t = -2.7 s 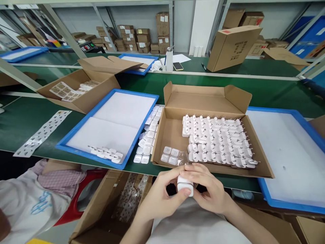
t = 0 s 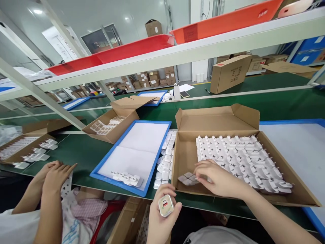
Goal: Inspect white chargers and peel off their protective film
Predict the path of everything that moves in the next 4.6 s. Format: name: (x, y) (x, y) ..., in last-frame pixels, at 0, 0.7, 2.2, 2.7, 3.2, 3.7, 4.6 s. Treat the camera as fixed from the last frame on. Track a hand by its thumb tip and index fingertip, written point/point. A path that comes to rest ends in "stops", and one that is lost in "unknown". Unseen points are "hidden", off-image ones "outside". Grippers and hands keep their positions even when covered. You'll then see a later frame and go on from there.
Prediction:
white USB charger: (166, 205) (188, 203) (157, 198) (162, 206) (185, 203) (208, 205) (201, 198)
clear plastic sheet of white faceplates: (190, 179) (205, 174) (200, 183) stops
left hand: (180, 202)/(176, 200) (207, 208)/(204, 188) (172, 189)/(165, 189) (178, 198)/(170, 198) (202, 209)/(191, 192) (221, 214)/(216, 192) (207, 208)/(210, 191)
right hand: (199, 179)/(203, 187) (214, 165)/(210, 159) unknown

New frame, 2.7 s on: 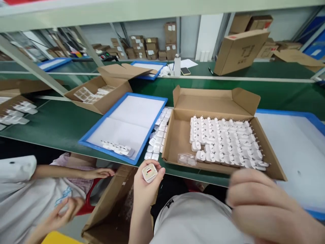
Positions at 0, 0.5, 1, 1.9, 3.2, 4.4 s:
white USB charger: (149, 173) (172, 172) (194, 173) (188, 168) (184, 168) (182, 169)
left hand: (165, 167)/(158, 167) (187, 176)/(178, 163) (203, 181)/(202, 164) (192, 175)/(197, 162) (192, 175)/(192, 166) (190, 176)/(191, 166)

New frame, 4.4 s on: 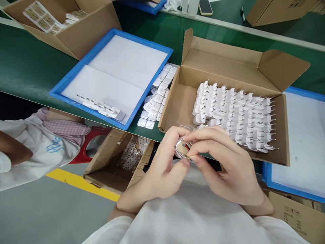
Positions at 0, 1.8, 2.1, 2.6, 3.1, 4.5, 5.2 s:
white USB charger: (183, 148) (113, 156) (106, 153) (179, 166) (195, 166) (193, 152) (200, 155)
clear plastic sheet of white faceplates: (186, 127) (186, 134) (185, 132) (208, 142) (198, 137) (185, 125) (185, 125)
white charger faceplate: hidden hidden hidden (201, 143) (207, 140) (228, 149) (228, 154)
left hand: (192, 156)/(196, 145) (114, 142)/(112, 143) (110, 138)/(116, 141) (201, 181)/(210, 160) (207, 165)/(218, 152) (213, 162)/(198, 146) (224, 190)/(213, 145)
right hand: (195, 153)/(188, 161) (185, 136)/(182, 131) (185, 130)/(192, 136) (218, 114)/(222, 100) (209, 143)/(202, 138) (226, 159)/(233, 151) (228, 165)/(231, 156)

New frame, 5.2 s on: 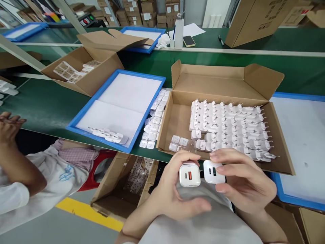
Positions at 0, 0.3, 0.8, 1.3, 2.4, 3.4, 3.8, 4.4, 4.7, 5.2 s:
white USB charger: (189, 175) (191, 177) (191, 180) (191, 181) (191, 179) (187, 176) (184, 174) (187, 176) (191, 177) (193, 180)
white charger faceplate: (214, 172) (196, 179) (194, 182) (194, 183) (192, 181) (187, 177) (184, 175) (187, 177) (190, 178) (193, 181)
left hand: (210, 208)/(201, 164) (170, 176)/(206, 172) (171, 175)/(207, 174) (170, 181)/(208, 174) (172, 177)/(206, 174) (177, 167)/(200, 175) (190, 169)/(199, 172) (183, 163)/(200, 172) (184, 164)/(201, 174) (189, 174)/(199, 175)
right hand: (215, 183)/(216, 174) (204, 190)/(198, 187) (200, 191)/(194, 188) (202, 191)/(194, 190) (201, 188)/(193, 186) (194, 186)/(209, 160) (186, 186)/(204, 161) (192, 187)/(183, 172) (189, 178)/(190, 162) (201, 187)/(216, 170)

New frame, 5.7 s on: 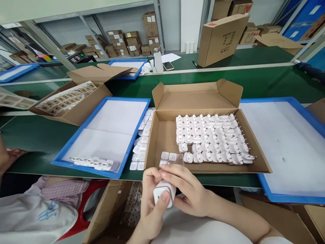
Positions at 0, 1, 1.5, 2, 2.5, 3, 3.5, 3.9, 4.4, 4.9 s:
white USB charger: (164, 195) (178, 145) (177, 145) hidden hidden hidden hidden hidden hidden hidden
white USB charger: (108, 165) (108, 165) (108, 165) (108, 165) (110, 169) (141, 184) (167, 188) (170, 190) stops
left hand: (162, 190)/(160, 179) (177, 164)/(181, 166) (148, 171)/(157, 172) (104, 180)/(106, 179) (113, 165)/(107, 169) unknown
right hand: (169, 197)/(160, 176) (186, 148)/(181, 148) (180, 156)/(177, 157) (173, 166)/(175, 172) (178, 171)/(174, 169) (151, 196)/(146, 174) (170, 203)/(165, 174) (176, 203)/(170, 197) (183, 197)/(178, 206) (181, 195)/(174, 206)

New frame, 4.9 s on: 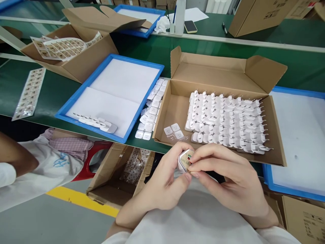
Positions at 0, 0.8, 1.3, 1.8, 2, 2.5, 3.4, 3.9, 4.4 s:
white USB charger: (186, 161) (182, 160) (180, 160) (180, 163) (178, 164) (179, 166) (177, 168) stops
left hand: (191, 171)/(193, 165) (188, 169)/(191, 160) (191, 173)/(191, 159) (188, 178)/(191, 162) (187, 178)/(191, 163) (185, 186)/(191, 164) (189, 185)/(191, 167) (185, 187)/(189, 167) (184, 185)/(189, 169)
right hand: (196, 167)/(189, 176) (192, 170)/(183, 175) (192, 169)/(182, 174) (191, 170)/(182, 176) (189, 173)/(180, 179) (191, 172)/(185, 181) (188, 177)/(181, 186) stops

